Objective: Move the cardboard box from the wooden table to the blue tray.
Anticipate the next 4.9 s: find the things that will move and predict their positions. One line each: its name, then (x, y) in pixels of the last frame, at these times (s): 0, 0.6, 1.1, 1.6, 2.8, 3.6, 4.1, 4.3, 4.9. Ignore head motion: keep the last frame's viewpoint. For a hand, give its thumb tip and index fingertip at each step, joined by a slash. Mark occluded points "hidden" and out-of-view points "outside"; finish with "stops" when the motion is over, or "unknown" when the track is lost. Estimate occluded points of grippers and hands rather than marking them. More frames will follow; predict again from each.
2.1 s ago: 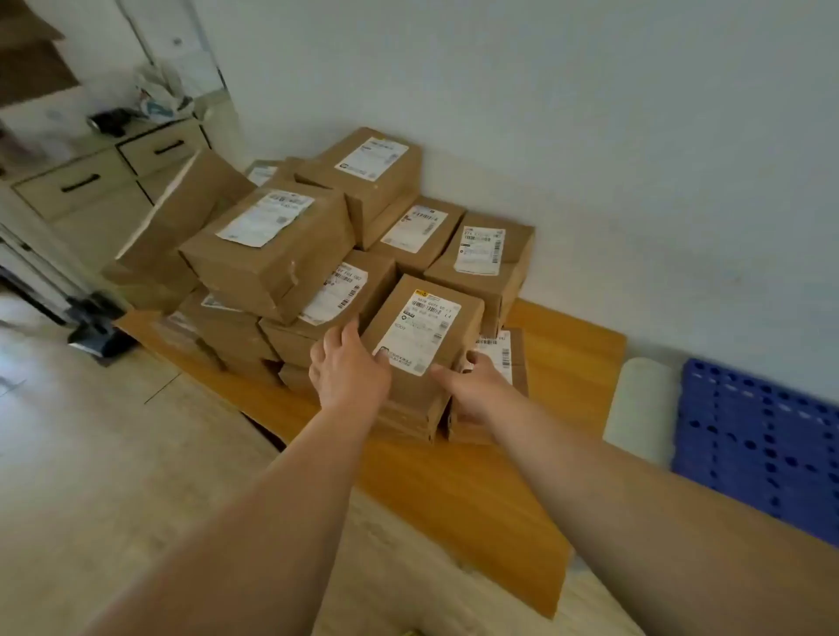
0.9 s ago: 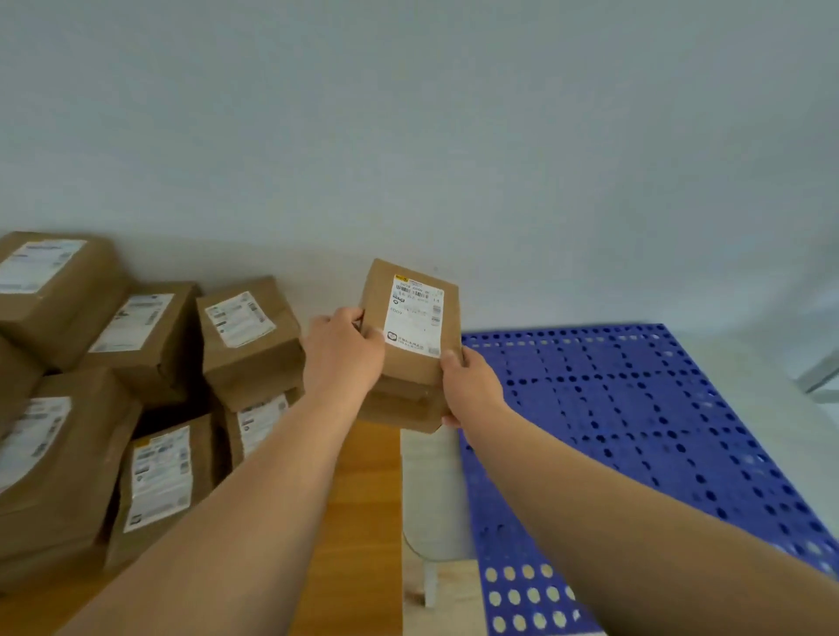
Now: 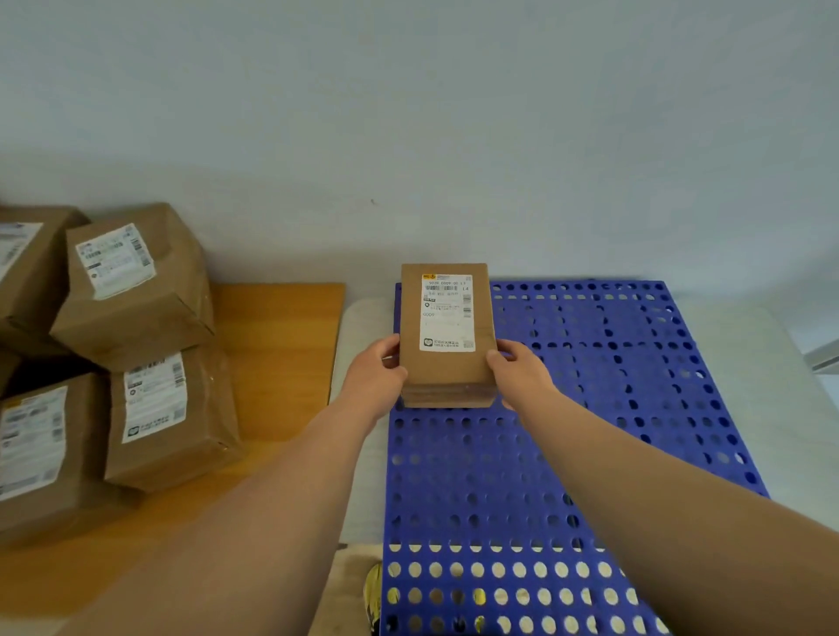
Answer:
creased cardboard box with skewed label: (134, 282) (134, 282) (134, 282) (144, 282) (239, 258) (634, 311) (579, 335) (565, 338) (545, 335)
left hand: (401, 371)/(404, 332) (383, 351)/(363, 319) (108, 356)/(51, 320) (31, 322)/(4, 304) (103, 275)/(109, 250) (591, 349)/(568, 296) (483, 362)/(486, 330) (491, 381)/(489, 346) (497, 393)/(498, 345)
right hand: (494, 348)/(495, 339) (492, 320)/(509, 307) (182, 315)/(197, 285) (121, 289)/(188, 265) (266, 282)/(285, 261) (709, 383)/(742, 323) (621, 367)/(643, 338) (605, 361)/(624, 336) (580, 355)/(600, 333)

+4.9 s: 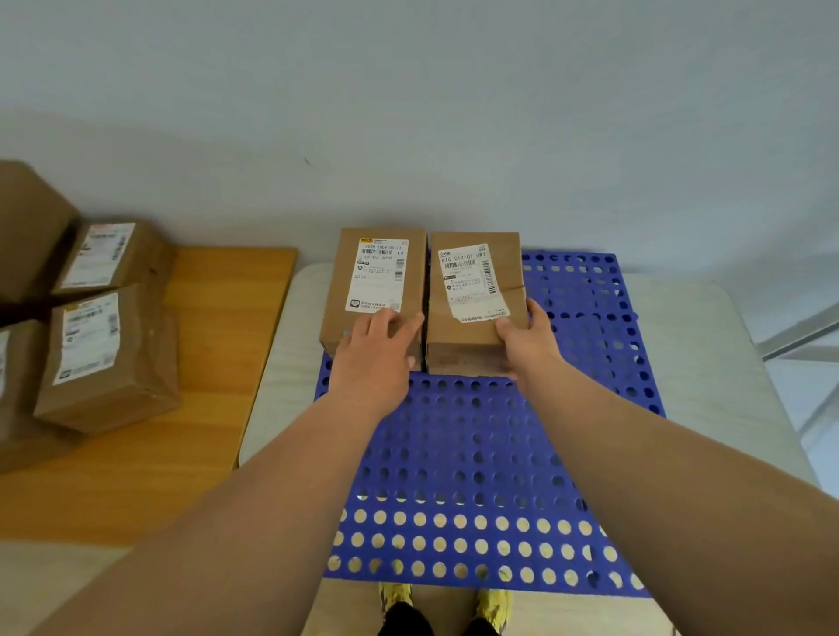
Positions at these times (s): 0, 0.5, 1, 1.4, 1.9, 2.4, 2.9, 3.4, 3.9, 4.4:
cardboard box with wrinkled white label: outside outside outside outside outside outside outside outside outside (26, 197)
left hand: (409, 351)/(414, 305) (413, 353)/(407, 300) (415, 352)/(409, 302) (409, 338)/(406, 284) (273, 352)/(253, 288) outside outside outside outside outside
right hand: (501, 319)/(528, 299) (498, 316)/(532, 301) (493, 317)/(533, 300) (501, 313)/(556, 300) (325, 309)/(376, 260) outside outside outside outside outside/(111, 268)

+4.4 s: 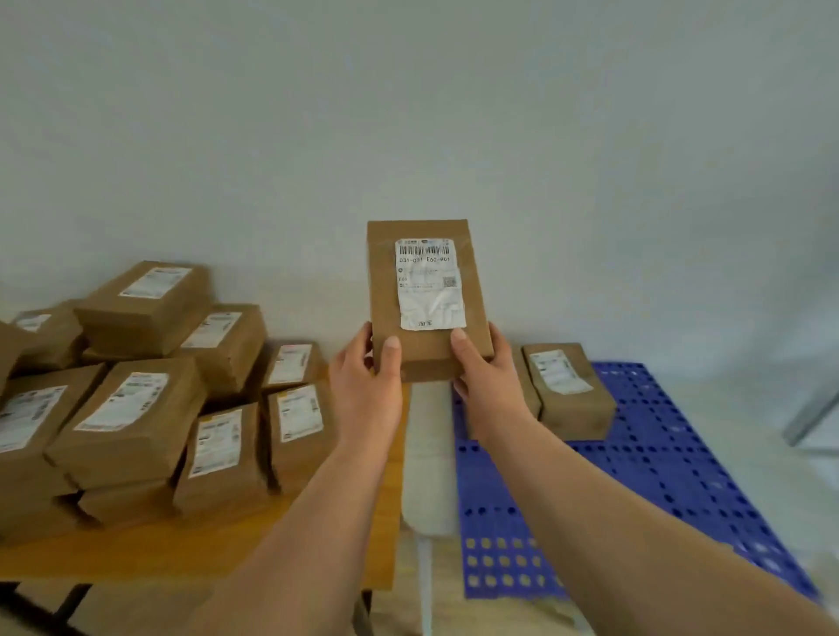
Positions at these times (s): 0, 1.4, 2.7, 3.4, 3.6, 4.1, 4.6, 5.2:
cardboard box with wrinkled white label: (427, 296) (633, 388) stops
left hand: (393, 329)/(373, 315) (631, 391)/(601, 381) (626, 406)/(602, 379) (624, 402)/(598, 382) (620, 398)/(588, 373) (536, 412)/(501, 393) (436, 387)/(402, 364) (149, 387)/(80, 371)
right hand: (451, 332)/(477, 318) (670, 393)/(676, 396) (658, 392)/(673, 389) (664, 388)/(684, 376) (664, 370)/(679, 354) (580, 375)/(577, 357) (471, 370)/(473, 354) (219, 366)/(222, 335)

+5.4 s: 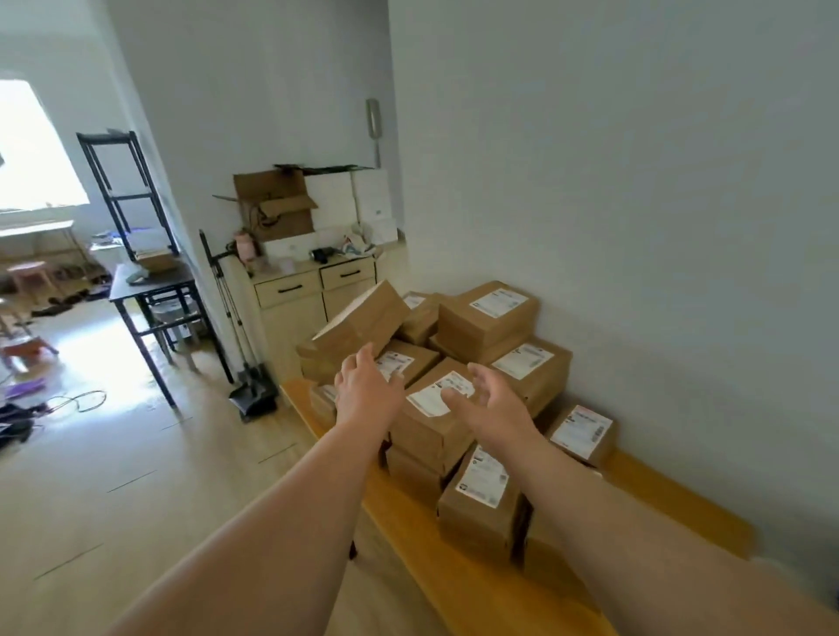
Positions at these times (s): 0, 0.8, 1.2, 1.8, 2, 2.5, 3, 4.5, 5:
cardboard box with yellow-marked label: (357, 323) (360, 317) (386, 290) outside outside outside outside outside outside
left hand: (398, 371)/(365, 339) (334, 334)/(339, 312) (331, 294)/(322, 281) (800, 587)/(782, 541) outside outside outside outside outside
right hand: (440, 385)/(467, 357) (336, 306)/(388, 332) (382, 310)/(410, 314) outside outside outside outside outside outside

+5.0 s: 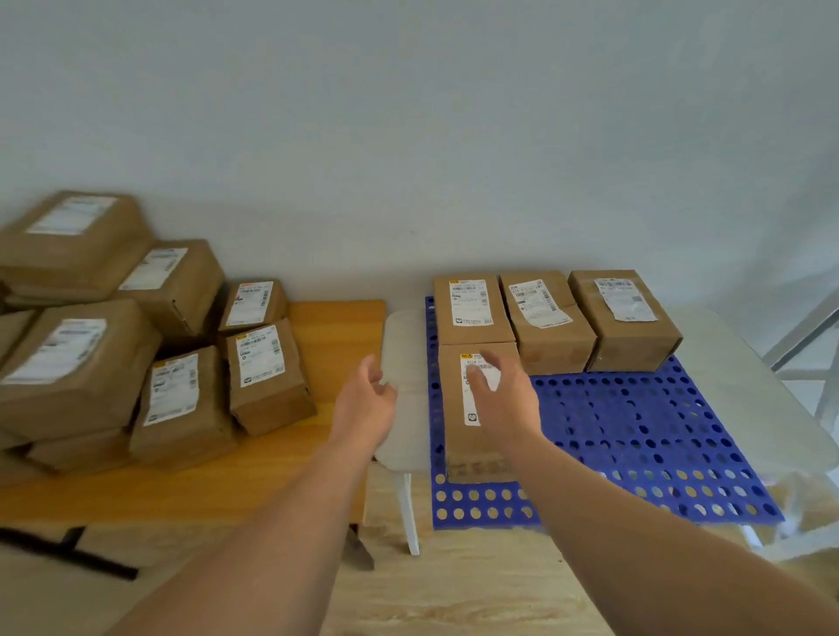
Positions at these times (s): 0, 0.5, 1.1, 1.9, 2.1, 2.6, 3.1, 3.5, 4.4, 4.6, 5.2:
cardboard box with yellow-marked label: (73, 243) (73, 243) (73, 243) (69, 229) (67, 202) (225, 231) (571, 295) (623, 399) (580, 404) stops
left hand: (394, 379)/(371, 348) (106, 358)/(74, 326) outside outside outside (152, 268)/(146, 244) (508, 333)/(511, 313) (526, 423)/(517, 387) (549, 441)/(538, 402) (554, 450)/(540, 403) (532, 417)/(514, 388)
right hand: (475, 363)/(484, 345) (165, 343)/(180, 315) outside (69, 228)/(99, 232) (70, 208)/(112, 210) (233, 253)/(271, 246) (615, 326)/(632, 318) (670, 420)/(672, 411) (615, 420)/(619, 416) (615, 421)/(619, 417) (629, 405)/(657, 400)

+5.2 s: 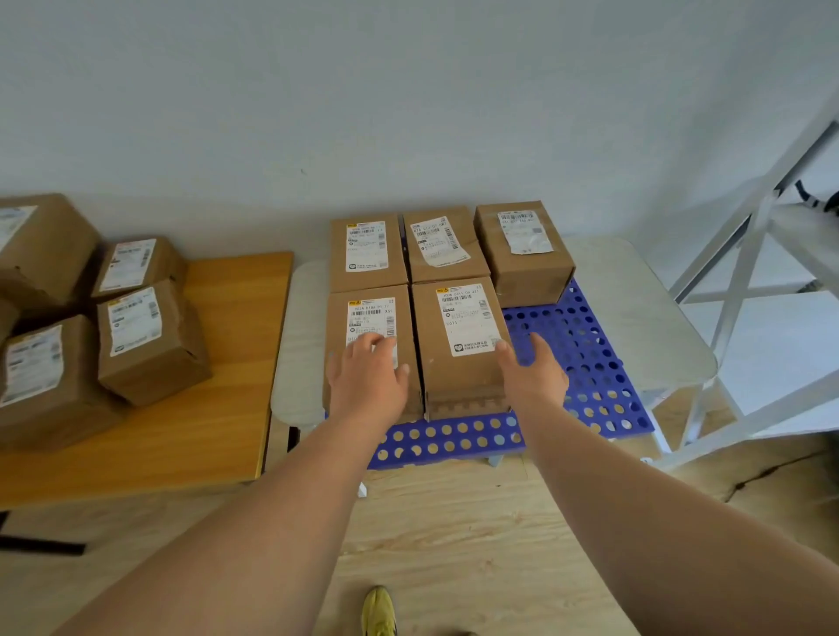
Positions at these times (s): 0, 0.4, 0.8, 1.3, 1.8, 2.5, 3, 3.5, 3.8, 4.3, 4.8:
cardboard box with white barcode label: outside outside outside outside outside outside outside outside outside outside (466, 188)
left hand: (404, 358)/(390, 331) (296, 340)/(277, 313) outside outside outside outside outside outside outside outside (400, 258)/(398, 217)
right hand: (502, 337)/(537, 330) (358, 307)/(385, 277) (19, 338)/(63, 294) outside outside outside outside outside outside outside (516, 234)/(542, 212)

